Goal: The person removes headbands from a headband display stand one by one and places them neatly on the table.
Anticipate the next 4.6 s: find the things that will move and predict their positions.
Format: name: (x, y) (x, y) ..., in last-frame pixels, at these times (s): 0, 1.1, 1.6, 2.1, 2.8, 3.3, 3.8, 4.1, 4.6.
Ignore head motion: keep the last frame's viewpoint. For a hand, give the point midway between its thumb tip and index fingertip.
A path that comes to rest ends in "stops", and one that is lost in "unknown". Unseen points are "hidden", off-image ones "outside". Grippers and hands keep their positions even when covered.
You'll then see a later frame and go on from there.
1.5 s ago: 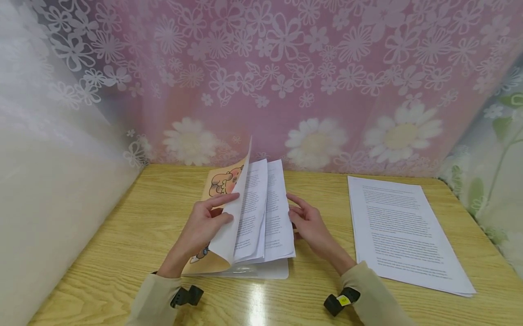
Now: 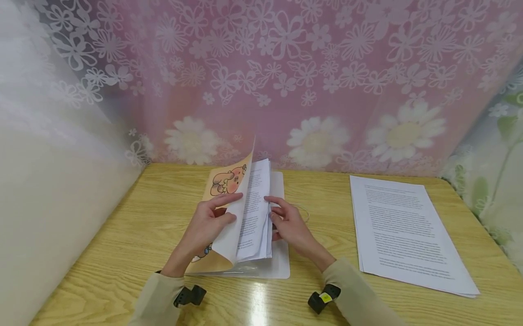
left hand: (244, 205) (237, 202) stops
right hand: (273, 205) (296, 212) (327, 213) (370, 210) (408, 217) (425, 224) (430, 233) (430, 234) (433, 225)

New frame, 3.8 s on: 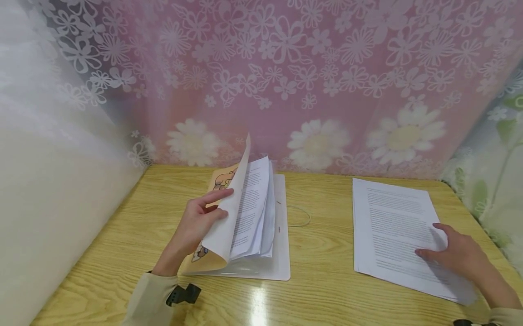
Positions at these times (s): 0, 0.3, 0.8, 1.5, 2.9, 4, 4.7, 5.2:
stack of printed sheets: (402, 235) (403, 235) (397, 233) (398, 223) (355, 220) (327, 215) (328, 216) (323, 215)
right hand: (430, 236) (430, 236) (433, 227) (435, 222) (395, 221) (365, 214) (365, 212) (359, 211)

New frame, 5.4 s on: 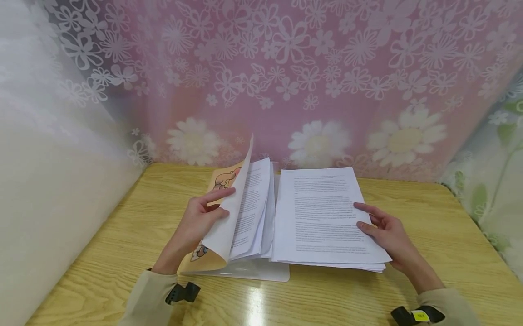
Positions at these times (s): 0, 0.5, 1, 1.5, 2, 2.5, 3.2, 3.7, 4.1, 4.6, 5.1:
stack of printed sheets: (324, 216) (326, 216) (320, 215) (311, 216) (308, 214) (302, 214) (301, 215) (295, 216) (293, 216) (291, 216) (289, 216)
right hand: (359, 213) (361, 213) (355, 213) (345, 212) (342, 208) (336, 210) (335, 210) (327, 204) (321, 204) (319, 200) (312, 200)

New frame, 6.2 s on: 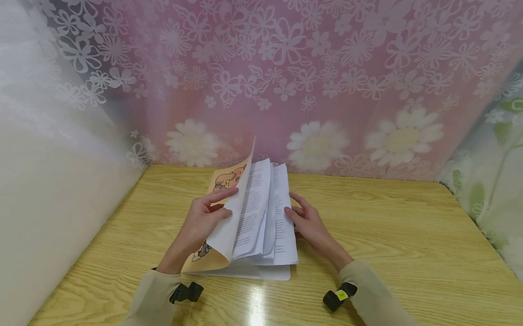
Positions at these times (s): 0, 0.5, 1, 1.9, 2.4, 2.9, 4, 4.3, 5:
orange cartoon file folder: (230, 217) (230, 217) (230, 217) (232, 218) (236, 219) (239, 219) stops
left hand: (240, 199) (240, 199) (241, 199) (245, 201) (262, 213) (274, 221) (267, 236) (256, 233) (255, 235)
right hand: (292, 200) (290, 201) (285, 203) (279, 206) (289, 218) (312, 211) (314, 217) (302, 212) (274, 213)

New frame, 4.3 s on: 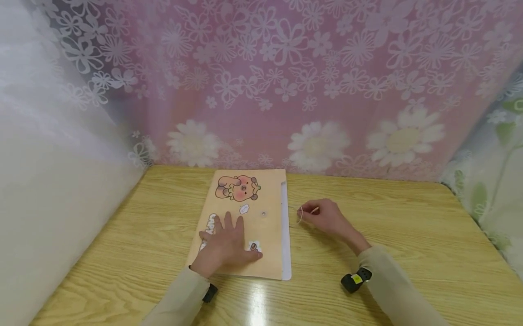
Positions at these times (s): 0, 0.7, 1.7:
right hand: (303, 213) (274, 213) (267, 215)

